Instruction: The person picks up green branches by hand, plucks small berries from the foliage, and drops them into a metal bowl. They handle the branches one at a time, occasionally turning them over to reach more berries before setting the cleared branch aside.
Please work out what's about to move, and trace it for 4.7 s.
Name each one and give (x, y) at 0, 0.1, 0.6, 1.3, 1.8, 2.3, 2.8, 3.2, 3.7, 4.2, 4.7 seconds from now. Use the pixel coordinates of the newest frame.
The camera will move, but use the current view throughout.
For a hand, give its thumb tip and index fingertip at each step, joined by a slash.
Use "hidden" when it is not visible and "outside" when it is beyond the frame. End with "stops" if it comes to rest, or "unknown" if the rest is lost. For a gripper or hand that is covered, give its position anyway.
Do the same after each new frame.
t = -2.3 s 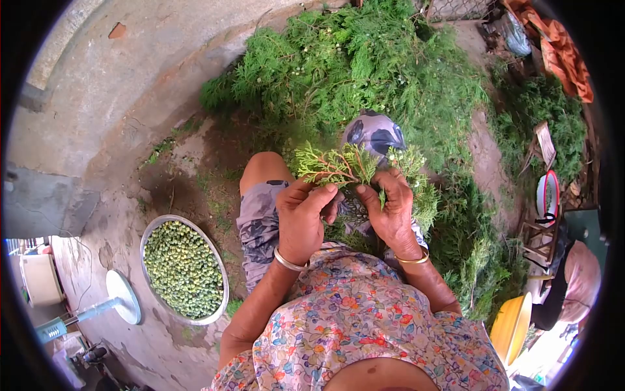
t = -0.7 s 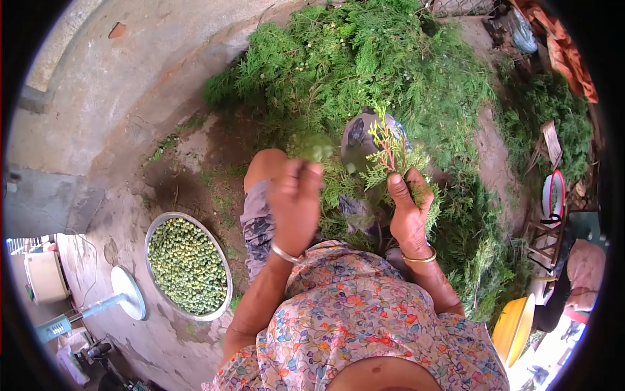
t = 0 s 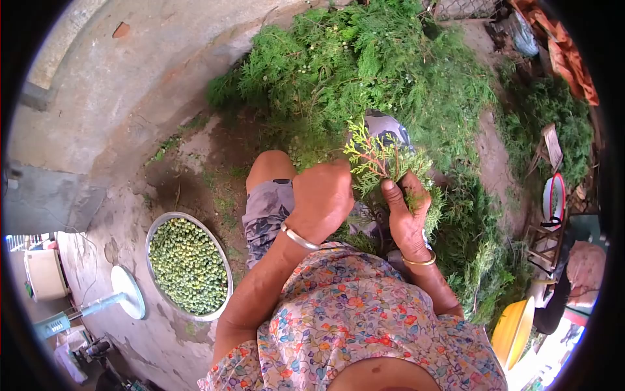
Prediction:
green cypress branch: (386, 168) (386, 169) (379, 167) (362, 183) (375, 192) (367, 195) (367, 195) (361, 185) (360, 182) (358, 175) (370, 170)
handful of green berries: hidden hidden hidden hidden (260, 164) (249, 172) (238, 180) (229, 186) hidden hidden hidden
left hand: (348, 178)/(340, 175) (349, 174)/(340, 175) (276, 169)/(281, 165) (317, 177)/(315, 176) (250, 159)/(257, 159) (313, 172)/(304, 162) (330, 170)/(322, 166) (213, 174)/(227, 165) (170, 249)/(163, 245) (234, 208)/(228, 200) (410, 171)/(414, 152)
right hand: (384, 179)/(395, 190) (384, 178)/(397, 190) (382, 179)/(391, 188) (364, 198)/(366, 183) (366, 203)/(367, 192) (371, 217)/(380, 209) (368, 214)/(371, 203) (366, 199)/(364, 186) (365, 201)/(369, 188) (370, 228)/(386, 182) (416, 204)/(428, 200)

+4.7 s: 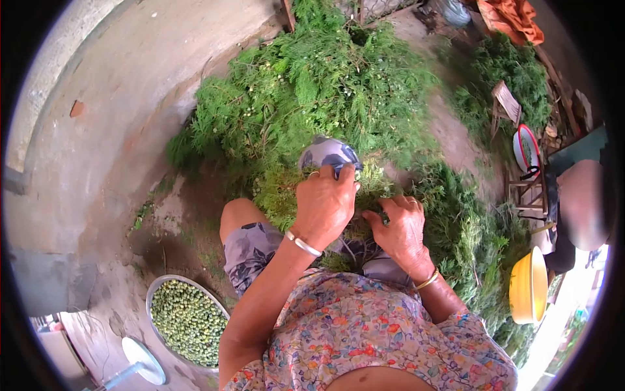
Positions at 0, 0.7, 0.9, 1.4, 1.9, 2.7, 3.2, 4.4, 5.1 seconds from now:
green cypress branch: (317, 197) (332, 195) (323, 201) (341, 203) (338, 206) (318, 211) (312, 212) (341, 214) (325, 214)
left hand: (353, 187)/(351, 169) (325, 185)/(319, 177) (267, 163)/(268, 162) (333, 195)/(334, 192) (333, 206)/(345, 203) (190, 214)/(191, 210) (163, 321)/(158, 323) (324, 206)/(319, 200) (266, 197)/(276, 194)
right hand: (371, 213)/(382, 206) (347, 205)/(359, 204) (354, 207)/(364, 206) (365, 215)/(367, 215) (360, 220)/(366, 221) (360, 216)/(364, 214) (355, 222)/(365, 225) (350, 227)/(352, 218) (358, 222)/(362, 216)

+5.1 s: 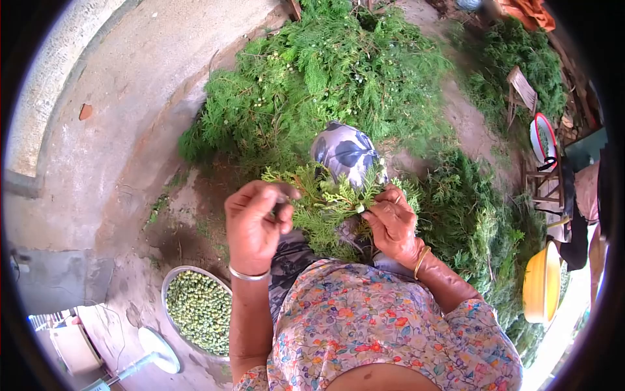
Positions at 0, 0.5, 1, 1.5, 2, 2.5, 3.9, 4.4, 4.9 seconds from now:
green cypress branch: (332, 205) (338, 213) (338, 214) (332, 207) (332, 198) (357, 204) (337, 200) (353, 190) (341, 192)
handful of green berries: hidden hidden hidden (240, 192) (277, 198) (316, 205) hidden hidden (341, 197)
left hand: (267, 190)/(278, 187) (329, 217)/(334, 205) (327, 206)/(325, 202) (225, 177)/(239, 178) (352, 206)/(344, 199) (312, 206)/(319, 195) (349, 246)/(343, 238) (355, 200)/(357, 194) (337, 185)/(336, 182)
right hand: (367, 214)/(369, 208) (362, 227)/(365, 218) (360, 225)/(363, 217) (363, 217)/(365, 209) (358, 220)/(360, 207) (417, 186)/(396, 172) (363, 191)/(374, 186) (364, 190)/(374, 188) (364, 205)/(365, 196)

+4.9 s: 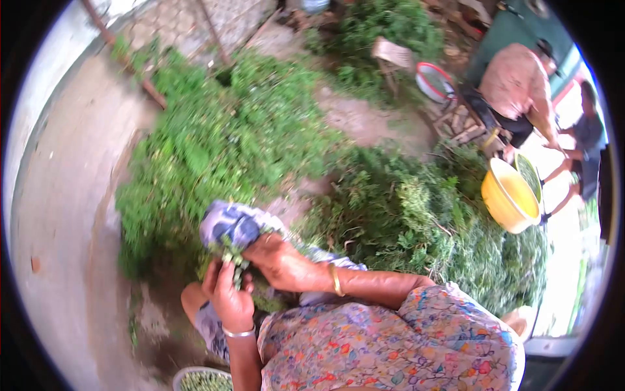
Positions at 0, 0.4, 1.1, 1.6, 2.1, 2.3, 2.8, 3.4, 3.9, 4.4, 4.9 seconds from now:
green cypress branch: (239, 262) (243, 267) (247, 261) (235, 254) (244, 262) (240, 266) (235, 269) (233, 278) (239, 277) (244, 272) (241, 268)
handful of green berries: (236, 269) hidden hidden hidden (222, 278) (229, 291) hidden hidden hidden hidden hidden
left hand: (227, 262)/(227, 259) (238, 260)/(236, 267) (241, 255)/(236, 249) (241, 259)/(236, 257) (211, 269)/(217, 267) (214, 272)/(221, 271) (237, 280)/(235, 279) outside (186, 390)/(173, 387) (281, 288)/(258, 289) (255, 288)/(240, 283)
right hand: (257, 266)/(252, 259) (248, 269)/(252, 262) (249, 265)/(257, 260) (251, 261)/(253, 260) (254, 259)/(253, 254) (253, 265)/(251, 262) (255, 270)/(247, 268) (257, 246)/(252, 242) (285, 219)/(274, 219) (290, 229)/(299, 225) (283, 248)/(283, 244)

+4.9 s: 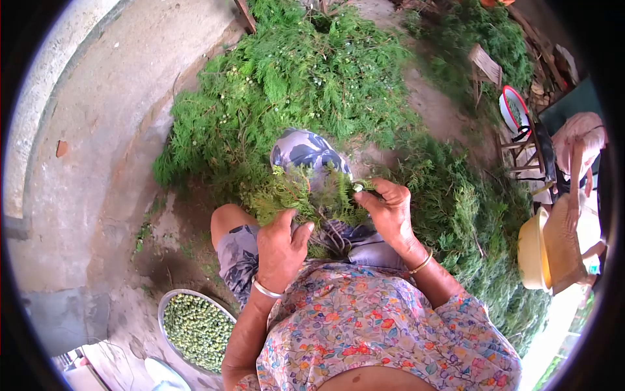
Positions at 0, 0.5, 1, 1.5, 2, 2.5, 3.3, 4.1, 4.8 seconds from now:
green cypress branch: (308, 198) (288, 202) (316, 202) (325, 202) (335, 210) (338, 207) (322, 212) (319, 191) (288, 163)
left hand: (310, 226)/(297, 215) (358, 207)/(342, 187) (327, 200)/(332, 203) (327, 201)/(328, 193) (323, 166)/(322, 166) (329, 177)/(325, 167) (309, 194)/(309, 191) (179, 324)/(166, 317) (315, 237)/(307, 210)
right hand: (359, 194)/(359, 190) (357, 208)/(347, 198) (353, 207)/(349, 201) (347, 214)/(349, 206) (355, 215)/(354, 207) (352, 215)/(355, 205) (338, 220)/(343, 218) (366, 187)/(364, 193) (303, 166)/(317, 186)

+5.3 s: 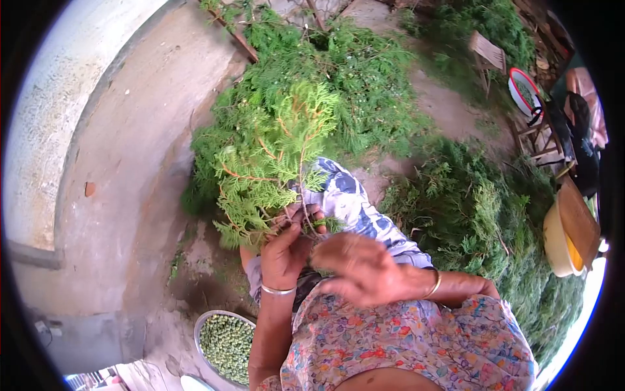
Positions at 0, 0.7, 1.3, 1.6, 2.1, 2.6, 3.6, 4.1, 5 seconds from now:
green cypress branch: (273, 166) (435, 143) hidden hidden hidden hidden hidden hidden hidden
small green cypress sprig: hidden hidden (290, 226) (290, 226) (282, 220) (252, 191) (216, 166) (227, 147) (228, 158)
left hand: (295, 226)/(303, 202) (346, 211)/(356, 206) (247, 228)/(252, 229) (282, 227)/(285, 230) (308, 200)/(304, 208) (257, 206)/(259, 201) (229, 183)/(229, 180) (180, 184)/(192, 173) (202, 191)/(202, 186)
right hand: (325, 290)/(317, 261) (439, 192)/(437, 189) (439, 173)/(436, 173) (287, 116)/(286, 116) (273, 136)/(275, 131) (262, 156)/(274, 157) (212, 176)/(216, 173) (224, 157)/(225, 154) (234, 172)/(236, 171)

